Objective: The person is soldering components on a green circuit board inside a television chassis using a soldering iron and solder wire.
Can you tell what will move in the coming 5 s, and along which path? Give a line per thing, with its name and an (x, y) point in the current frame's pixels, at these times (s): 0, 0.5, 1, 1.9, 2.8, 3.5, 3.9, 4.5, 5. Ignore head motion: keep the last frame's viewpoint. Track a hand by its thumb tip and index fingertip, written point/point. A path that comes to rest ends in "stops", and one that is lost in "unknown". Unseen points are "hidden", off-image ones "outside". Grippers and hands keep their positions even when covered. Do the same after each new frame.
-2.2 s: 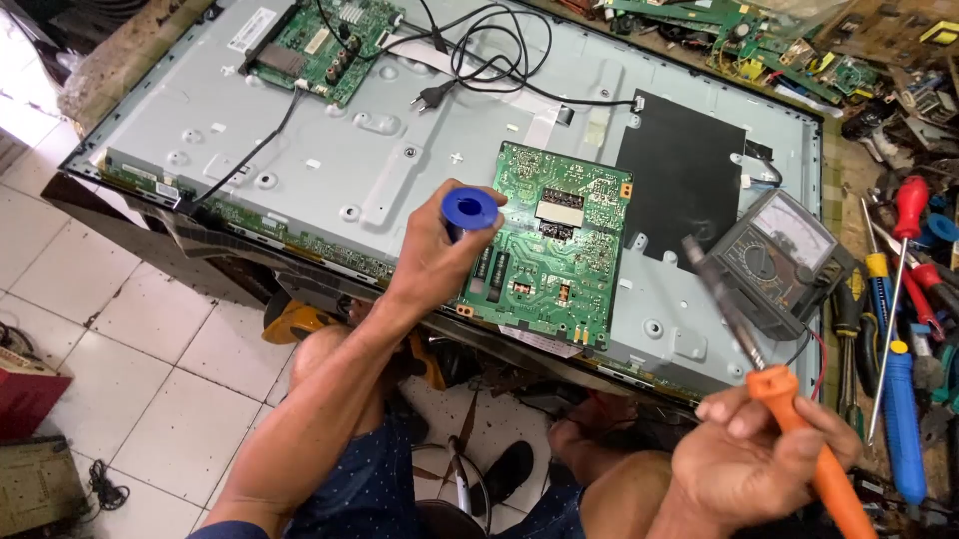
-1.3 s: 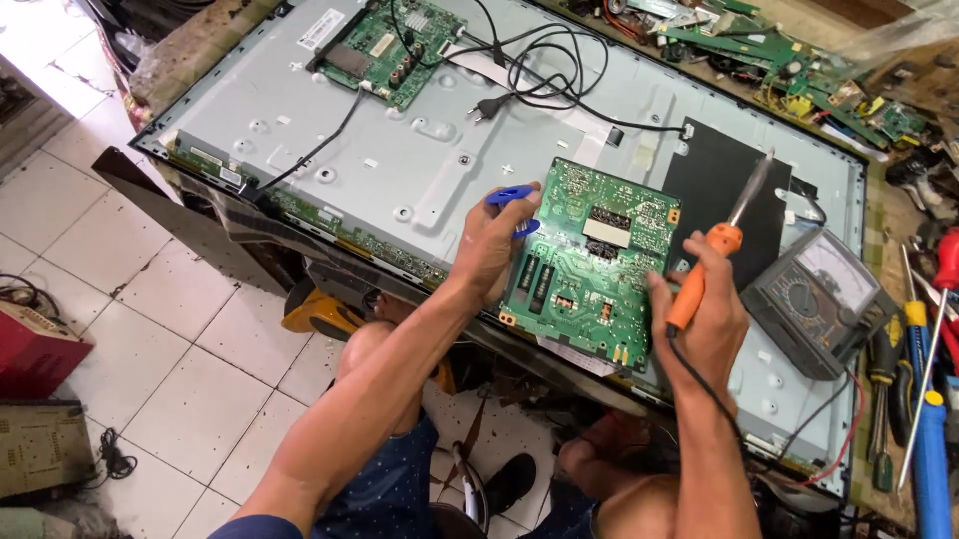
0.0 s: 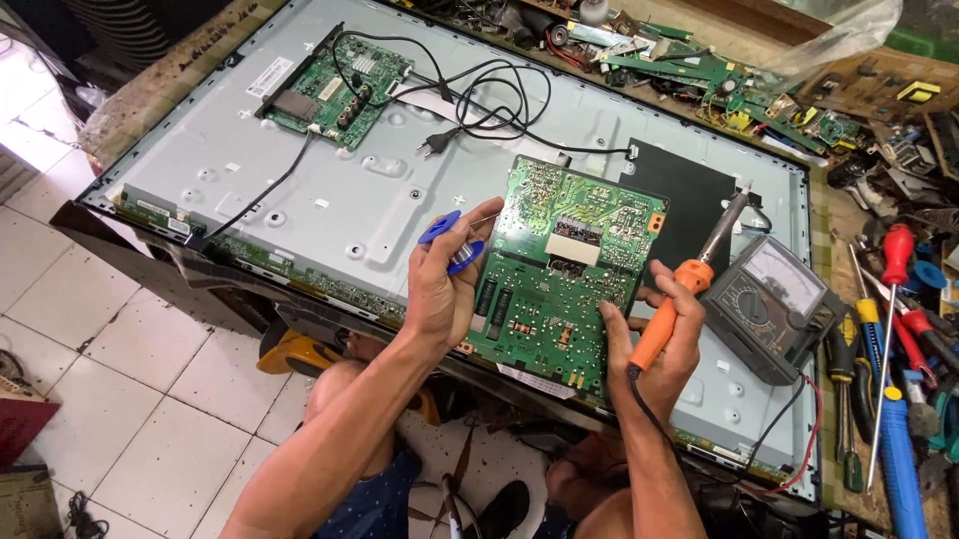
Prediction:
orange-handled soldering iron: (692, 279) (687, 279) (679, 279) (682, 281) (679, 281) stops
large green circuit board: (566, 275) (562, 278) (560, 274) (563, 280) (561, 282) (554, 283) (555, 283) (557, 285) (549, 290)
left hand: (463, 225)/(460, 239) (460, 223)/(463, 239) (456, 223)/(463, 238) (457, 225)/(463, 240) (461, 227)/(467, 238) (459, 225)/(465, 241) (460, 227)/(466, 240) (459, 227)/(466, 242) (487, 246)/(480, 225)

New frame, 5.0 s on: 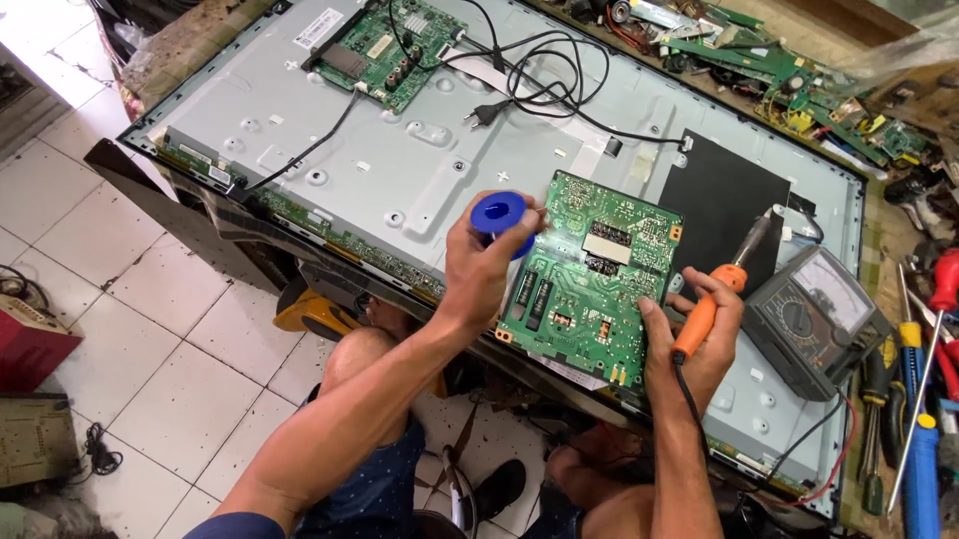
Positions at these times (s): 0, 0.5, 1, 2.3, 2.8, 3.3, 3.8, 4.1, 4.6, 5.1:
blue solder wire spool: (501, 220) (538, 299) (591, 412) (523, 220) stops
orange-handled soldering iron: (727, 280) (735, 289) (735, 296) (708, 288) (688, 290) (682, 286) stops
right hand: (648, 298)/(700, 281) (640, 312)/(684, 290) (656, 310)/(704, 289) (738, 290)/(734, 295) (715, 292)/(712, 299) (707, 287)/(705, 296) (710, 287)/(707, 296) (708, 286)/(703, 296) stops

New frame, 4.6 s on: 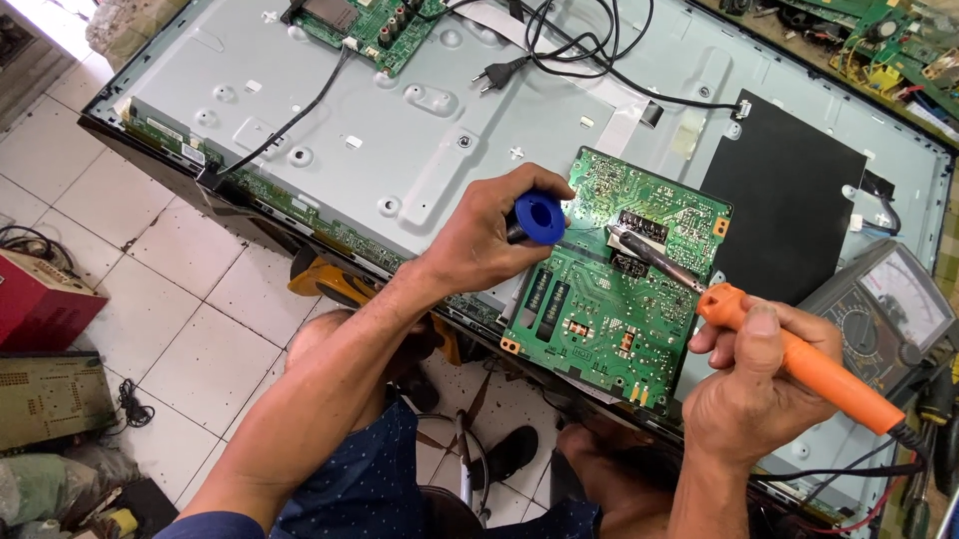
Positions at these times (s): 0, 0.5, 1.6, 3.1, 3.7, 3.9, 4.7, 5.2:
orange-handled soldering iron: (727, 307) (719, 306) (741, 313) (719, 308) (725, 309) (745, 316) (721, 309) (723, 308)
right hand: (763, 313)/(757, 320) (753, 310)/(748, 319) (775, 322)/(773, 327) (752, 314)/(750, 321) (761, 317)/(759, 324) (779, 325)/(774, 328) (755, 316)/(751, 324) (759, 315)/(757, 322)

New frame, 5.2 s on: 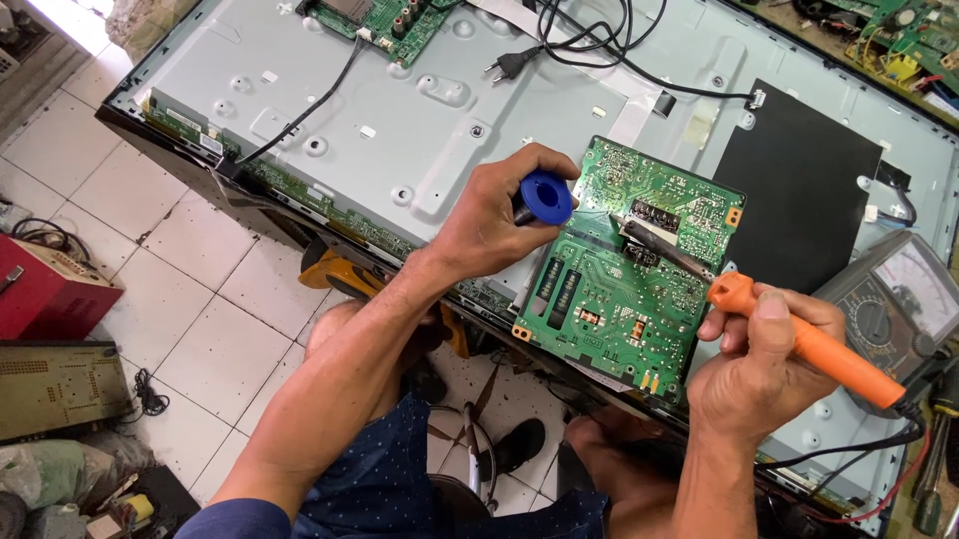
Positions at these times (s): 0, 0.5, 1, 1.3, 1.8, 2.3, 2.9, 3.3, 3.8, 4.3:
blue solder wire spool: (544, 199) (545, 200) (545, 201) (546, 202) (547, 201) (557, 208) (556, 206) (549, 196) (566, 181) (569, 184)
orange-handled soldering iron: (736, 295) (739, 300) (737, 299) (740, 303) (739, 301) (737, 298) (735, 298) (768, 305) (776, 294) (774, 288)
left hand: (571, 218)/(574, 178) (573, 219)/(576, 178) (575, 219)/(578, 179) (576, 219)/(578, 178) (576, 220)/(578, 178) (576, 229)/(587, 183) (576, 227)/(585, 182) (578, 214)/(581, 170) (588, 198)/(592, 155) (592, 200)/(596, 160)
right hand: (772, 302)/(769, 309) (773, 307)/(769, 319) (772, 306)/(767, 314) (778, 309)/(774, 323) (775, 310)/(772, 323) (770, 308)/(769, 320) (766, 304)/(765, 317) (803, 320)/(799, 325) (816, 306)/(807, 313) (812, 300)/(804, 304)

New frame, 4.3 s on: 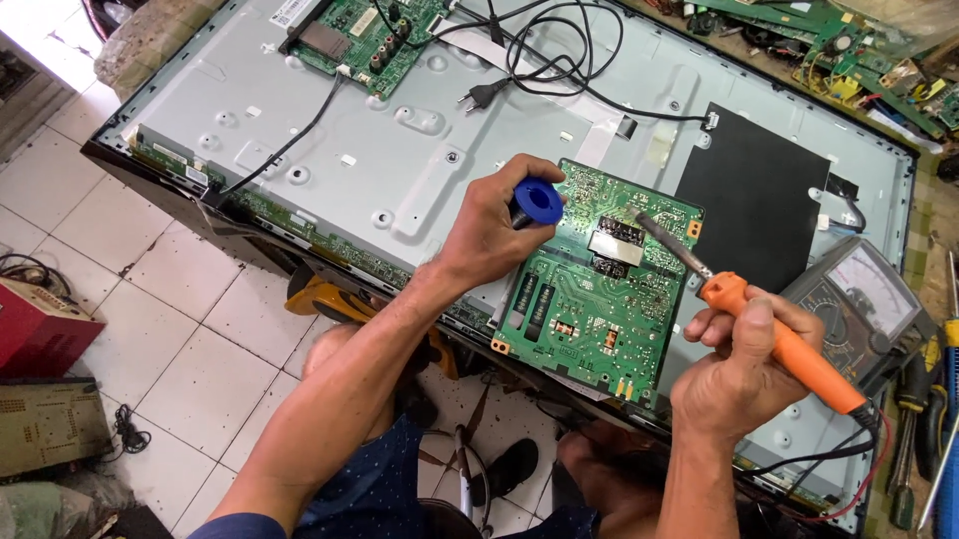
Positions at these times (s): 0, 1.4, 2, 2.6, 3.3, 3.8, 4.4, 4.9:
blue solder wire spool: (536, 204) (545, 206) (564, 182) (563, 194) (550, 221) (549, 222) (550, 217) (559, 223)
orange-handled soldering iron: (727, 293) (724, 292) (713, 278) (761, 295) (793, 336) (792, 342) (775, 332) (775, 334)
large green circuit board: (599, 280) (611, 279) (601, 284) (598, 287) (622, 272) stops
left hand: (559, 218)/(560, 181) (583, 205)/(569, 173) (590, 197)/(584, 162) (587, 208)/(582, 172) (586, 223)/(574, 180) (585, 224)/(573, 182) (588, 220)/(574, 178) (595, 230)/(585, 183)
right hand: (759, 303)/(754, 307) (678, 318)/(699, 301) (676, 297)/(699, 279) (777, 321)/(780, 307) (832, 388)/(816, 359) (828, 394)/(817, 367) (810, 371)/(801, 354) (814, 370)/(800, 352)

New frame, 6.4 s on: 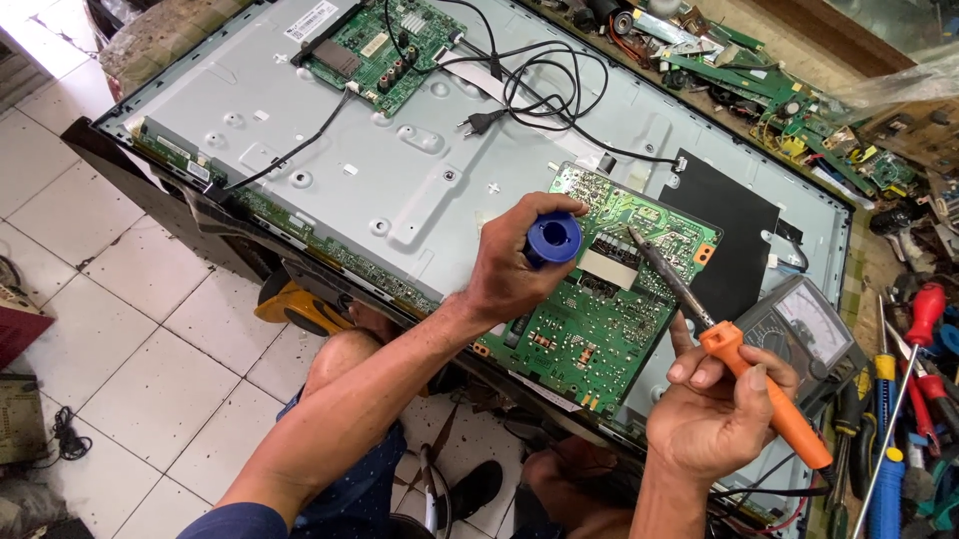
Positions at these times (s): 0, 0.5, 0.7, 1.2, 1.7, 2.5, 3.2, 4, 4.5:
right hand: (750, 372)/(748, 360) (759, 378)/(752, 364) (755, 377)/(750, 363) (752, 374)/(746, 360) (747, 373)/(746, 362) (759, 384)/(755, 368) (742, 377)/(743, 361) (718, 378)/(722, 358) (728, 381)/(734, 361)

